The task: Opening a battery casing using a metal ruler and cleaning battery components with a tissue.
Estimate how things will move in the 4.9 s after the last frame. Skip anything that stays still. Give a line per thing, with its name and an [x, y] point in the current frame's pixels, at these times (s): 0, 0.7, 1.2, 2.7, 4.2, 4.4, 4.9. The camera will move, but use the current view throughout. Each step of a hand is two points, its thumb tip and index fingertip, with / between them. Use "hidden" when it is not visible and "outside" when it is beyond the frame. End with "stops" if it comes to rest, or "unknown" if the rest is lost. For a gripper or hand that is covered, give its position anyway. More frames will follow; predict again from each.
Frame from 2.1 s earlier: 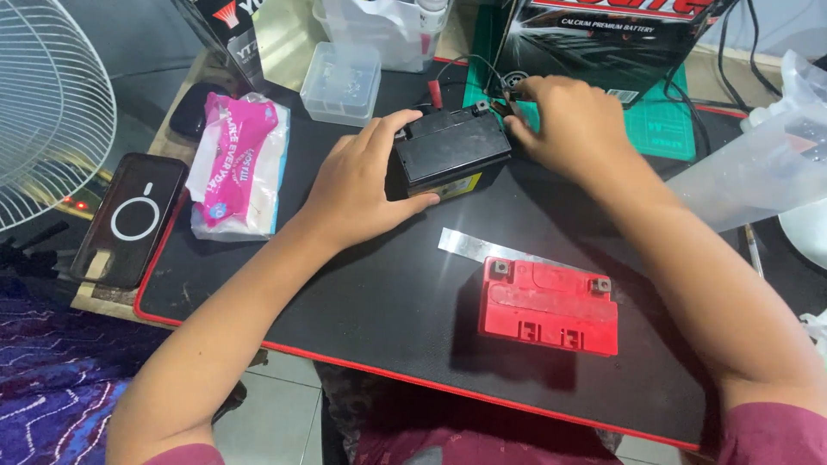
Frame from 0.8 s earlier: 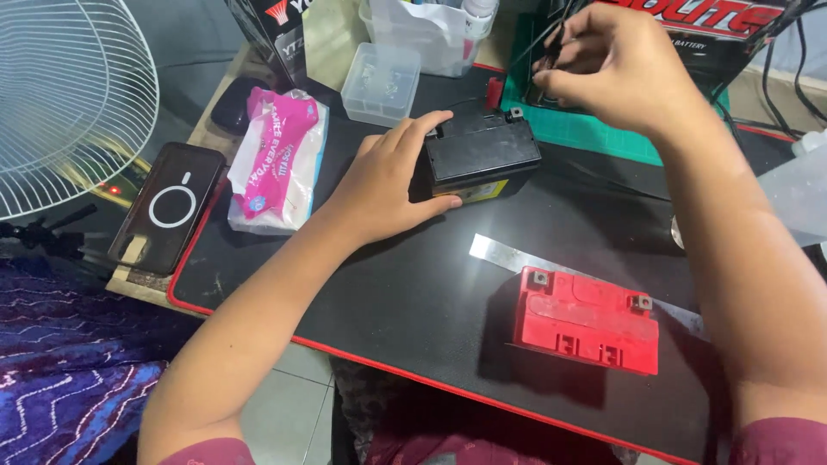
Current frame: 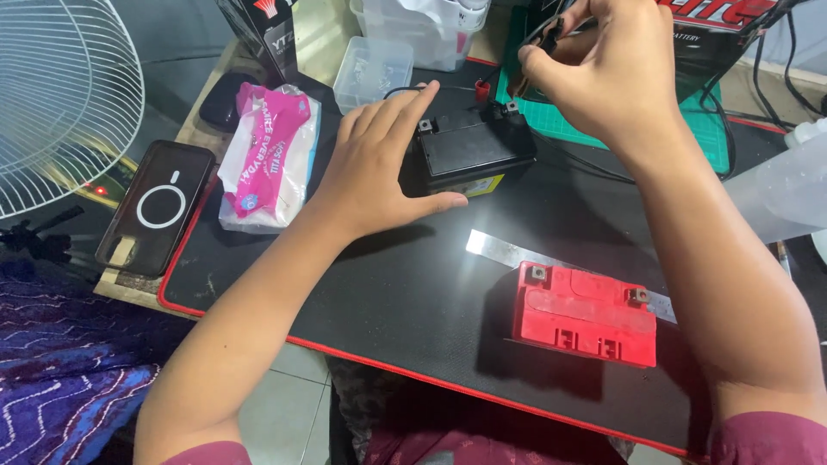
red alligator clamp: [535, 62] [528, 77] [528, 78] [526, 75] hidden hidden hidden
black alligator clamp: hidden hidden hidden [372, 96] [411, 105] stops
left hand: [465, 198]/[436, 87] [465, 204]/[434, 86] [467, 205]/[434, 85] [391, 99]/[364, 105] [415, 119]/[419, 86] stops
right hand: [539, 56]/[572, 42] [538, 64]/[567, 47] [527, 76]/[552, 63] [521, 111]/[552, 92] [417, 88]/[473, 109] [407, 87]/[471, 111] [415, 88]/[462, 107]

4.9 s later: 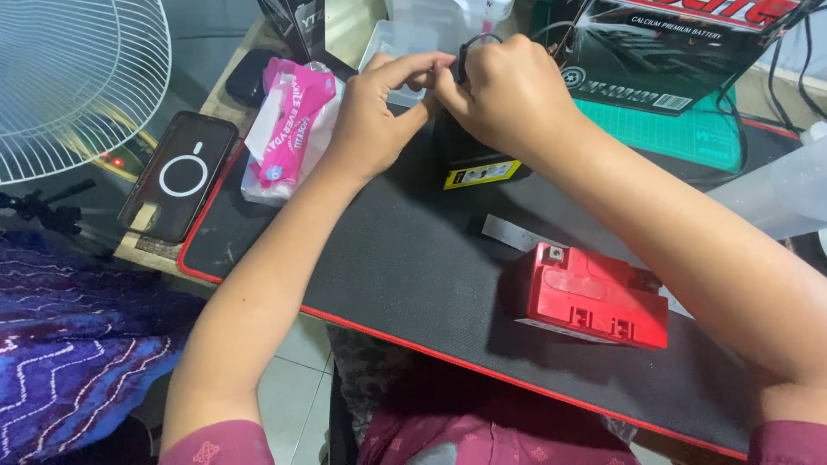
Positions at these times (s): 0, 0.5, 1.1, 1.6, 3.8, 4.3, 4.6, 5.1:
white tissue: hidden hidden [239, 117] [323, 135] [379, 166] [349, 283] [358, 297] [390, 240]
white tissue: hidden hidden hidden hidden [429, 84] [443, 265] [458, 225] [504, 196]
black alligator clamp: [437, 85] [447, 99] stops
left hand: [438, 97]/[450, 60] [327, 125]/[324, 93] [310, 193]/[239, 146] [308, 190]/[260, 165] [409, 211]/[396, 215] [336, 152]/[356, 157] [347, 155]/[375, 155] [357, 154]/[355, 159]
right hand: [442, 69]/[487, 90] [427, 141]/[500, 150] [236, 68]/[238, 75] [270, 129]/[200, 56] outside [404, 182]/[381, 172] [424, 169]/[402, 159] [480, 143]/[459, 140]

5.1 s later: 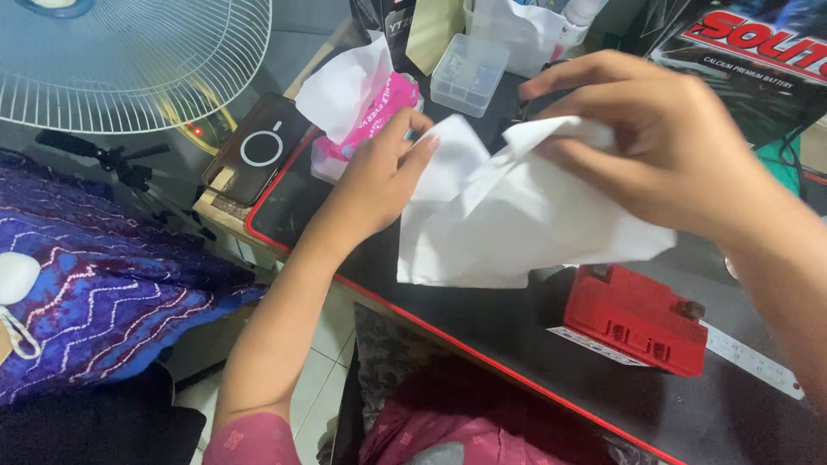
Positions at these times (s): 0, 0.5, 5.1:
white tissue: [446, 226] [465, 238] [465, 238]
white tissue: [569, 194] [641, 196] outside
left hand: [431, 143]/[427, 148] [464, 201]/[474, 98] outside
right hand: [554, 143]/[535, 138] [665, 99]/[657, 85] unknown

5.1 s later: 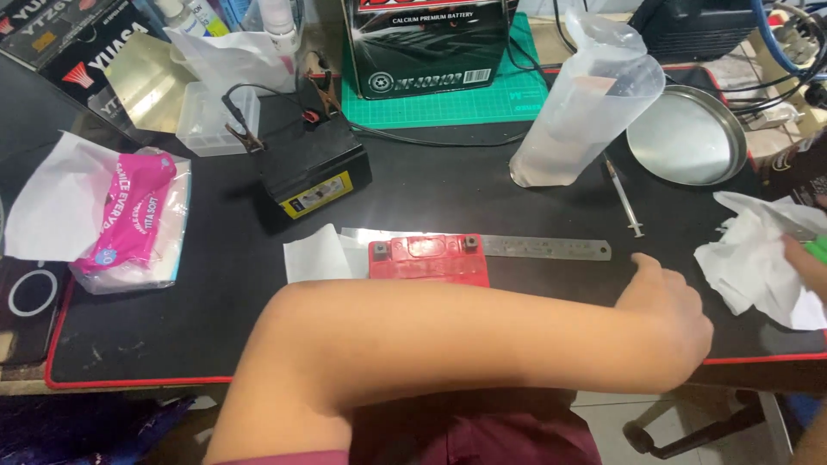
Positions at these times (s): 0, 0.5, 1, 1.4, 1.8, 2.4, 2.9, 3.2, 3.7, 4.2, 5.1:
red battery: [428, 261] [428, 261] [428, 261] [428, 261] [428, 261] [428, 261] [428, 261] [428, 261] [428, 261] [451, 275] [450, 276]
metal ruler: [488, 245] [488, 245] [488, 245] [488, 245] [488, 245] [488, 245] [488, 245] [488, 245] [488, 245] [488, 245] [517, 243]
white tissue: [323, 257] [323, 257] [323, 257] [366, 298] [316, 290] [241, 206] [247, 224] stops
small clear plastic box: [218, 118] [218, 118] [218, 118] [218, 118] [218, 118] [218, 118] [239, 113] [219, 103] [228, 144] stops
left hand: [661, 370]/[679, 335] [642, 363]/[663, 344] [587, 268]/[598, 262] [403, 353]/[372, 296] [324, 343]/[311, 297] [259, 231]/[250, 205] [270, 122]/[213, 95] [257, 120]/[193, 83] [248, 207]/[173, 142] [453, 358]/[384, 263] [423, 336]/[388, 231]

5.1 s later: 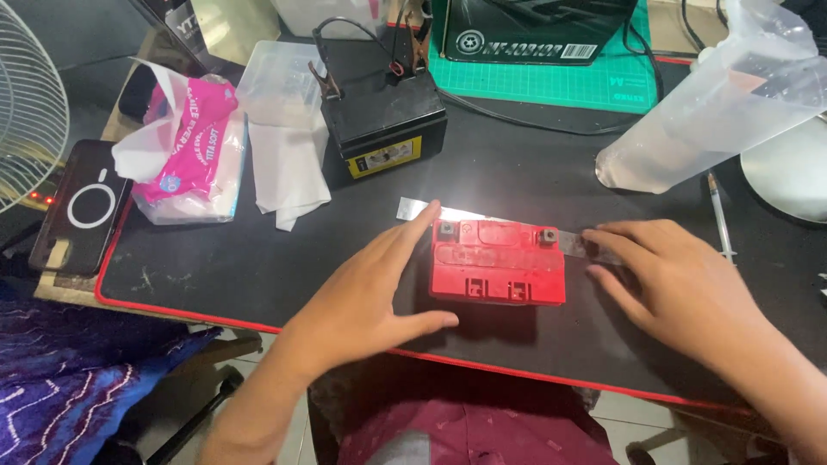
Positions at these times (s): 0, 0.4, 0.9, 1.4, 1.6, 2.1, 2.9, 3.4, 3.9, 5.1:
metal ruler: [566, 242] [578, 245] [734, 15] outside outside [583, 73] [567, 81] stops
left hand: [454, 322]/[436, 205] [446, 215]/[462, 163] [657, 20]/outside outside [550, 2]/[579, 1] [513, 62]/[530, 71] outside/[565, 6] [442, 326]/[405, 201] [474, 312]/[432, 212] [476, 317]/[464, 265]
right hand: [598, 272]/[591, 233] [601, 264]/[608, 262] [821, 88]/outside unknown

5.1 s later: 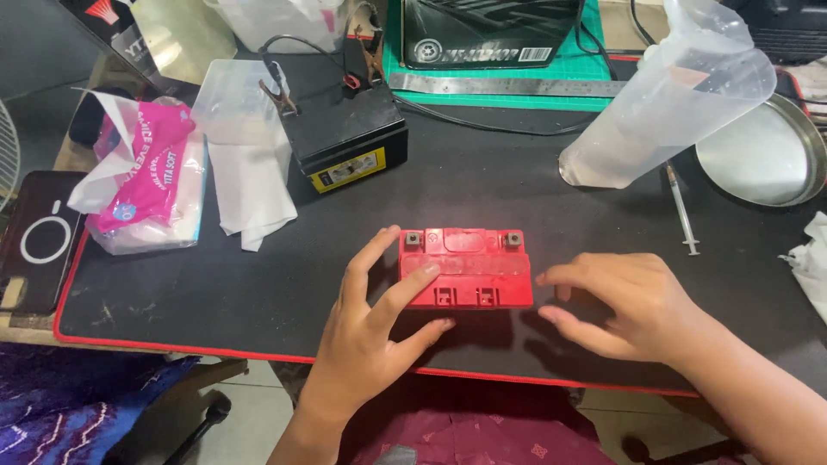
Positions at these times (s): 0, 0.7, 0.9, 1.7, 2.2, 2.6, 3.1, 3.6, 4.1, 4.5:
metal ruler: [514, 87] [509, 89] [516, 90] hidden hidden [530, 200] [580, 230] [577, 232] [423, 227] hidden
left hand: [449, 322]/[430, 271] [446, 324]/[428, 272] [447, 326]/[428, 273] [448, 328]/[429, 273] [455, 330]/[401, 231] [448, 316]/[403, 232] [451, 317]/[405, 231] [260, 242]/[245, 214] [230, 237]/[227, 207] [231, 231]/[235, 216]
right hand: [545, 304]/[547, 282] [468, 112]/[468, 102] [456, 108]/[456, 94] unknown

